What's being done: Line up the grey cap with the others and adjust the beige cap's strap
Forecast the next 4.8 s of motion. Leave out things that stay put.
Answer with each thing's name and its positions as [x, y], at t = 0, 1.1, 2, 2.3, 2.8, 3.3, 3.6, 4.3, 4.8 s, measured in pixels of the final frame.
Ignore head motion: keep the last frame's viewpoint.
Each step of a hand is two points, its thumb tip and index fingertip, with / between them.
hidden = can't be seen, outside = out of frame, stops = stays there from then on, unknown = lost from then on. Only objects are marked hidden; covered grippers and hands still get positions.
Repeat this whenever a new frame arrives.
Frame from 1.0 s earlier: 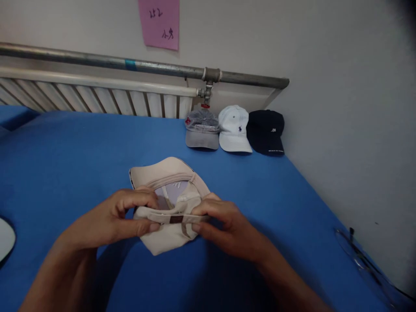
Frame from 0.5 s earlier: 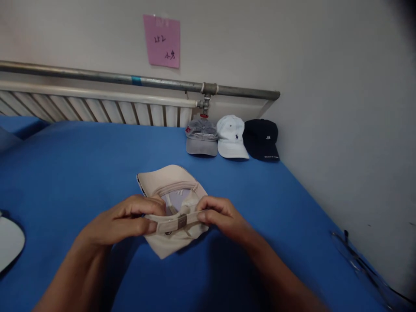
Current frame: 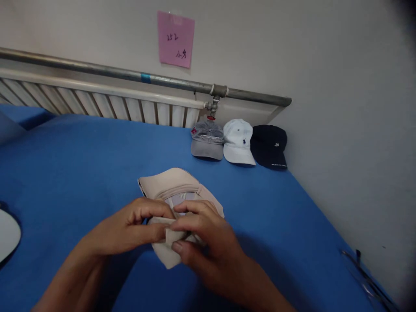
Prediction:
beige baseball cap: [178, 211] [174, 212] [174, 216] stops
left hand: [171, 231]/[175, 238] [177, 240]/[183, 244] [181, 233]/[185, 216] [183, 229]/[186, 214] [185, 228]/[184, 216] [185, 230]/[185, 218] [188, 226]/[186, 215] [187, 224]/[184, 212] [187, 220]/[184, 210]
right hand: [178, 246]/[171, 230] [183, 241]/[190, 240] [184, 239]/[185, 237] [187, 239]/[195, 242] [193, 231]/[199, 239] [196, 234]/[199, 243] [193, 232]/[194, 240] [191, 235]/[189, 234] [195, 225]/[193, 231]

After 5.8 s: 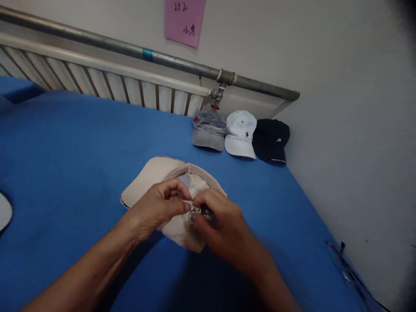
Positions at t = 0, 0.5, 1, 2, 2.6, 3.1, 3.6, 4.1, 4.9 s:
left hand: [196, 206]/[185, 197] [195, 207]/[186, 201] [193, 217]/[193, 205] [186, 225]/[187, 208] [188, 223]/[187, 214] [178, 208]/[181, 204] [186, 222]/[189, 210] [189, 206]/[183, 209] [183, 208]/[186, 204]
right hand: [199, 212]/[195, 212] [195, 216]/[193, 213] [193, 215]/[197, 213] [194, 226]/[195, 219] [193, 226]/[195, 222] [196, 220]/[197, 220] [197, 215]/[199, 220] [196, 209]/[198, 212] [203, 225]/[197, 224]

